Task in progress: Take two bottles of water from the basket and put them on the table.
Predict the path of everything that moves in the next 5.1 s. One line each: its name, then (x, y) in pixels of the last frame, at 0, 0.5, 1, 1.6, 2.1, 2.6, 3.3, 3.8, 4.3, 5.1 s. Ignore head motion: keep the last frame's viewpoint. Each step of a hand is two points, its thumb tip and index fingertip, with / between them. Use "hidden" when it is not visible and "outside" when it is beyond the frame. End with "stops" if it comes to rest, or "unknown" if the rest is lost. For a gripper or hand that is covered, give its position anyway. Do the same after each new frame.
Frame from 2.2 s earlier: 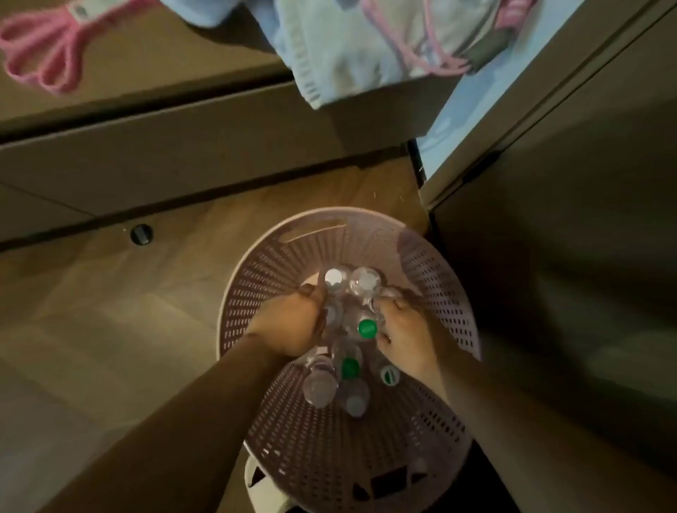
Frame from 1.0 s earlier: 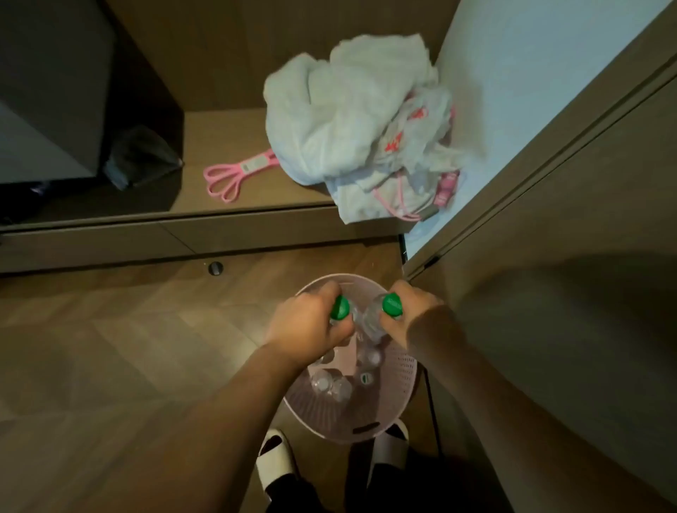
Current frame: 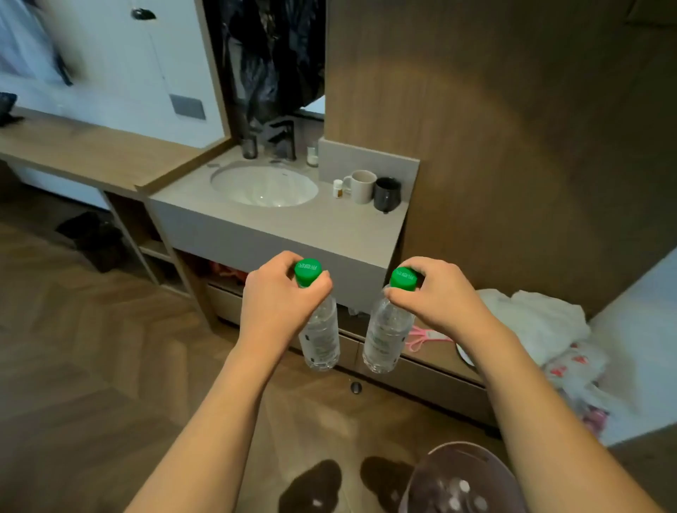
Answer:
green-capped water bottle: (317, 323) (136, 227) outside outside outside outside outside outside outside outside
green-capped water bottle: (388, 326) (211, 225) (27, 175) outside outside outside outside outside outside outside
left hand: (327, 272)/(311, 268) (143, 197)/(131, 199) outside outside outside outside outside outside outside outside
right hand: (384, 290)/(392, 281) (195, 201)/(208, 200) (8, 155)/(17, 152) outside outside outside outside outside outside outside

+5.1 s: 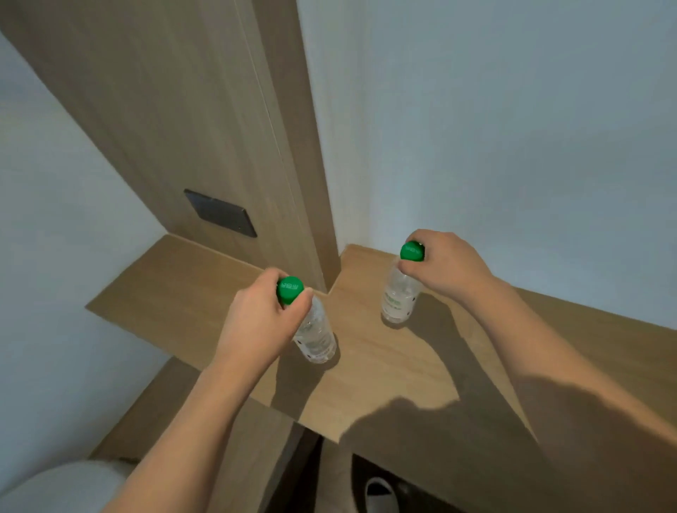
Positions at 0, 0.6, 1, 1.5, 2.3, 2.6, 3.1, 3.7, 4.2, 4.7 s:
green-capped water bottle: (310, 324) (318, 279) (316, 280) (304, 285) hidden hidden hidden hidden hidden hidden
green-capped water bottle: (402, 287) (386, 247) (385, 247) (381, 230) hidden hidden hidden hidden hidden hidden
left hand: (311, 288)/(294, 288) (322, 262)/(310, 257) (320, 260)/(293, 241) (402, 271)/(403, 240) unknown
right hand: (401, 262)/(406, 256) (385, 231)/(393, 225) (387, 226)/(415, 209) (494, 305)/(530, 262) unknown

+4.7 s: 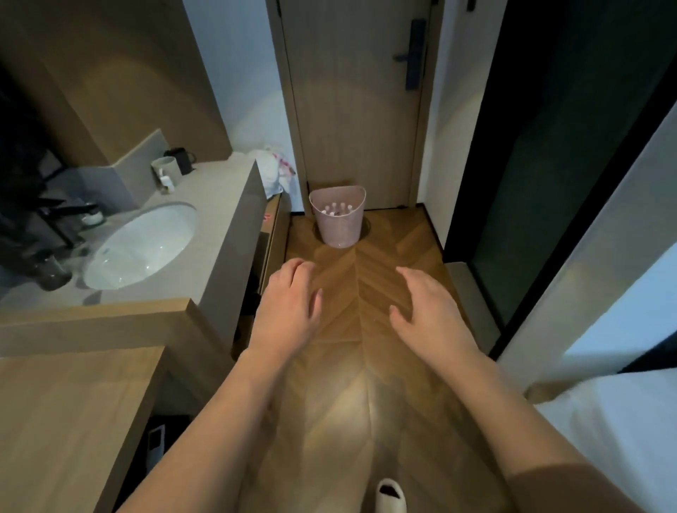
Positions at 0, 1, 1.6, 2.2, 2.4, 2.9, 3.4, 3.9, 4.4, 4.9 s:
blue-label water bottle: hidden hidden hidden (328, 206) (328, 206) (328, 206) (327, 192) (314, 105) (316, 81) (331, 111)
blue-label water bottle: hidden hidden hidden (334, 206) (334, 206) (334, 206) (332, 189) (323, 108) (315, 86) (316, 119)
left hand: (321, 289)/(313, 264) (349, 133)/(347, 128) (333, 113)/(329, 113) (320, 131)/(317, 134) (320, 140)/(316, 143) (330, 206)/(322, 204) (327, 190)/(321, 191) (315, 103)/(310, 106) (307, 76)/(306, 77) (321, 107)/(325, 107)
right hand: (390, 304)/(397, 264) (380, 127)/(381, 116) (360, 99)/(356, 93) (336, 119)/(330, 119) (333, 137)/(327, 139) (336, 204)/(331, 202) (330, 189)/(327, 188) (318, 106)/(318, 106) (307, 82)/(304, 82) (309, 115)/(302, 114)

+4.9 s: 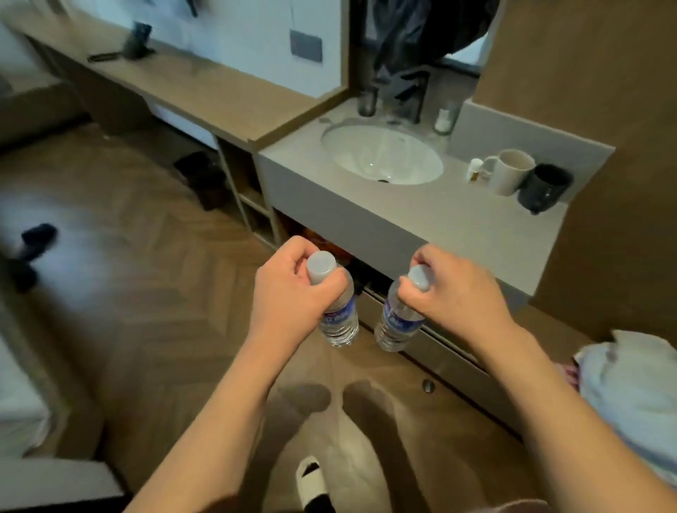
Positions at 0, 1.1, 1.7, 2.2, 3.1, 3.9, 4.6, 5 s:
blue-label water bottle: (334, 304) (96, 99) (29, 44) outside outside outside outside outside
blue-label water bottle: (402, 312) (146, 98) (73, 47) outside outside outside outside outside
left hand: (343, 269)/(325, 268) (87, 86)/(74, 86) (22, 37)/(12, 37) outside outside outside outside outside
right hand: (397, 280)/(410, 270) (133, 87)/(141, 84) (64, 38)/(72, 36) outside outside outside outside outside

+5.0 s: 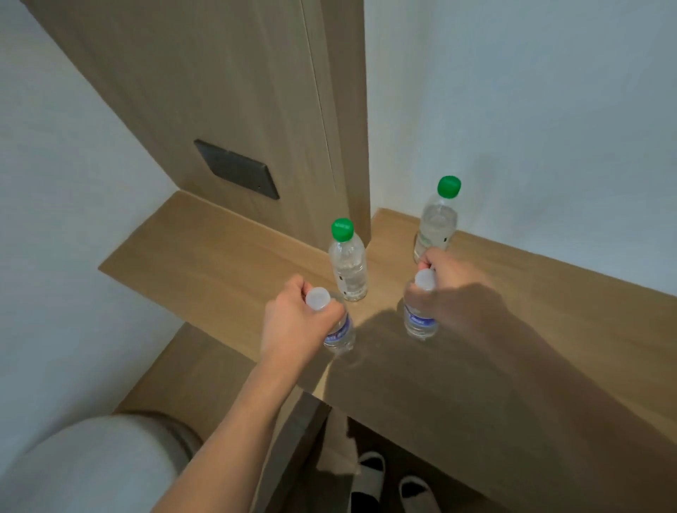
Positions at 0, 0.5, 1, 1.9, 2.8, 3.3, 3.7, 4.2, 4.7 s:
blue-label water bottle: (333, 323) (324, 326) (349, 344) hidden hidden hidden hidden hidden hidden
blue-label water bottle: (421, 308) (425, 307) (459, 314) hidden hidden hidden hidden hidden hidden
left hand: (337, 302)/(313, 304) (333, 283)/(302, 286) (596, 339)/(594, 309) unknown
right hand: (412, 290)/(422, 282) (421, 293)/(448, 265) outside unknown

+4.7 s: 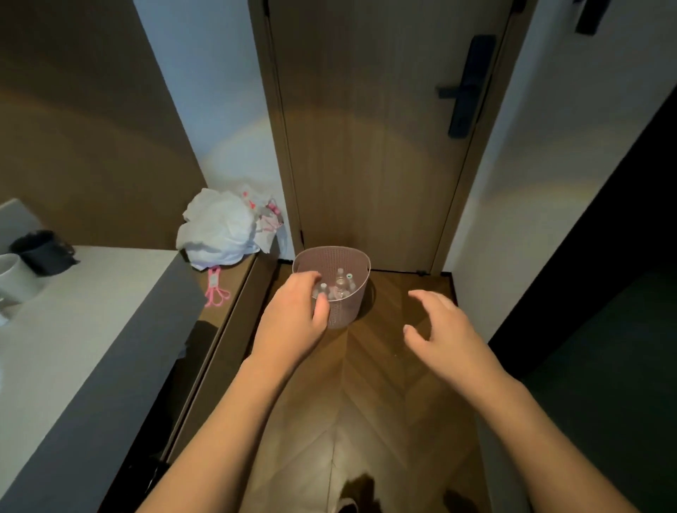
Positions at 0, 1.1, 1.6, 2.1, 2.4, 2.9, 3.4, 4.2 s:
red-and-white-label water bottle: hidden hidden (316, 264) (315, 269) (310, 218) (304, 133) (268, 155) outside
clear white-capped water bottle: hidden hidden (334, 262) (333, 262) (324, 207) (319, 143) (271, 168) outside
left hand: (322, 293)/(319, 274) (311, 184)/(306, 185) (318, 262)/(309, 262) (315, 268)/(311, 269) (308, 219)/(305, 217) (293, 124)/(284, 131) (250, 140)/(244, 159) outside
right hand: (403, 323)/(408, 286) (343, 179)/(340, 175) (337, 263)/(333, 260) (332, 260)/(331, 256) (323, 206)/(324, 203) (309, 139)/(309, 137) (258, 163)/(251, 159) outside

